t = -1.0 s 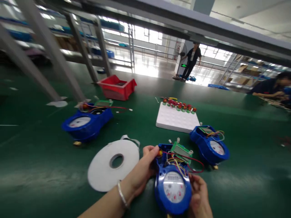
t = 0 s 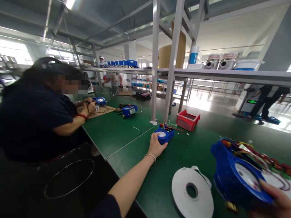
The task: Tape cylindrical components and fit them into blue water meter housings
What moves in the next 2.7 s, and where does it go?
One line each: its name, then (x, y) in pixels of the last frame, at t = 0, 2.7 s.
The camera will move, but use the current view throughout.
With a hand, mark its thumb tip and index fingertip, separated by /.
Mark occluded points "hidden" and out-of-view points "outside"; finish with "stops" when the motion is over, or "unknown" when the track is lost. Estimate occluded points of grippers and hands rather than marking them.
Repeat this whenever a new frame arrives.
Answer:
blue water meter housing: (243, 179) (195, 129)
left hand: (164, 139)/(160, 133) (254, 216)/(266, 215)
right hand: (254, 178)/(248, 168) outside

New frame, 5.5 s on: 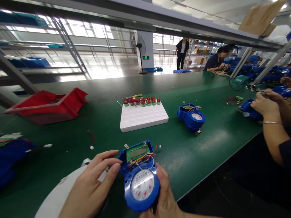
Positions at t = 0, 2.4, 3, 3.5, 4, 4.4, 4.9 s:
blue water meter housing: (140, 176) (136, 169) stops
white foam tray of cylindrical components: (143, 114) (126, 129) (138, 121) (122, 131) stops
right hand: outside/(161, 172) (143, 116)/(145, 113) (134, 124)/(140, 118) (139, 118)/(137, 125) (121, 129)/(124, 126) (124, 107)/(124, 108) (87, 123)/(96, 118)

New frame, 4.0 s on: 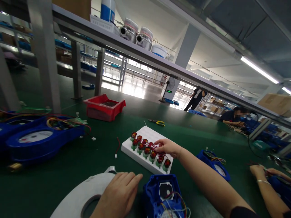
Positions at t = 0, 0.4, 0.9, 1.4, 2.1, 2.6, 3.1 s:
green cylindrical component with red wires: (134, 137) (134, 137) (134, 137) (130, 122) (202, 124) (210, 125) (192, 140)
left hand: (134, 184)/(143, 178) (133, 184)/(143, 178) (133, 188)/(144, 183) (133, 189)/(143, 184) (147, 163)/(148, 156) (162, 142)/(166, 139) (192, 146)/(186, 139)
right hand: (154, 146)/(155, 145) (165, 129)/(163, 129) (135, 130)/(139, 128) (133, 122)/(132, 119) (210, 127)/(206, 125) (216, 131)/(213, 127) (196, 147)/(196, 131)

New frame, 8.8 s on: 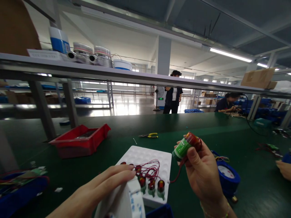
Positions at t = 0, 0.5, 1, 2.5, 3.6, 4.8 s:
green cylindrical component with red wires: (185, 147) (181, 146) (160, 173) (156, 183) (157, 203) (201, 210)
white roll of foam tape: hidden hidden (136, 214) outside hidden outside
right hand: (190, 148)/(187, 140) (185, 148)/(184, 138) (157, 183)/(156, 168) (159, 194)/(155, 176) (160, 215)/(152, 191) (201, 176)/(185, 179)

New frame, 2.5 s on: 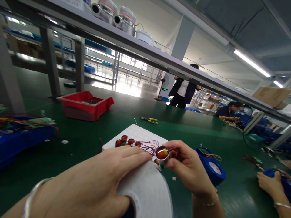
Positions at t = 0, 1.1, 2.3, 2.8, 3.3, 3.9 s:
blue water meter housing: (174, 173) (174, 173) (174, 173) (174, 173) (174, 173) outside
green cylindrical component with red wires: (162, 155) (163, 169) (214, 179) (191, 155) (172, 162) (141, 195)
white roll of foam tape: (143, 197) hidden (139, 194) (89, 212) outside outside
right hand: (164, 164)/(162, 150) (167, 178)/(159, 160) (216, 155)/(201, 154) (199, 150)/(191, 139) (185, 167)/(183, 152) (145, 198)/(140, 188)

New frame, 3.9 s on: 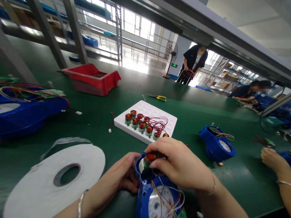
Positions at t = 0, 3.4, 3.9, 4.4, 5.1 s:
blue water meter housing: (157, 193) hidden hidden (174, 186) (171, 206)
green cylindrical component with red wires: (147, 162) hidden hidden (140, 159) (143, 170)
left hand: (136, 155)/(143, 159) (253, 111)/(264, 114) unknown
right hand: (151, 165)/(146, 157) (218, 99)/(217, 95) unknown

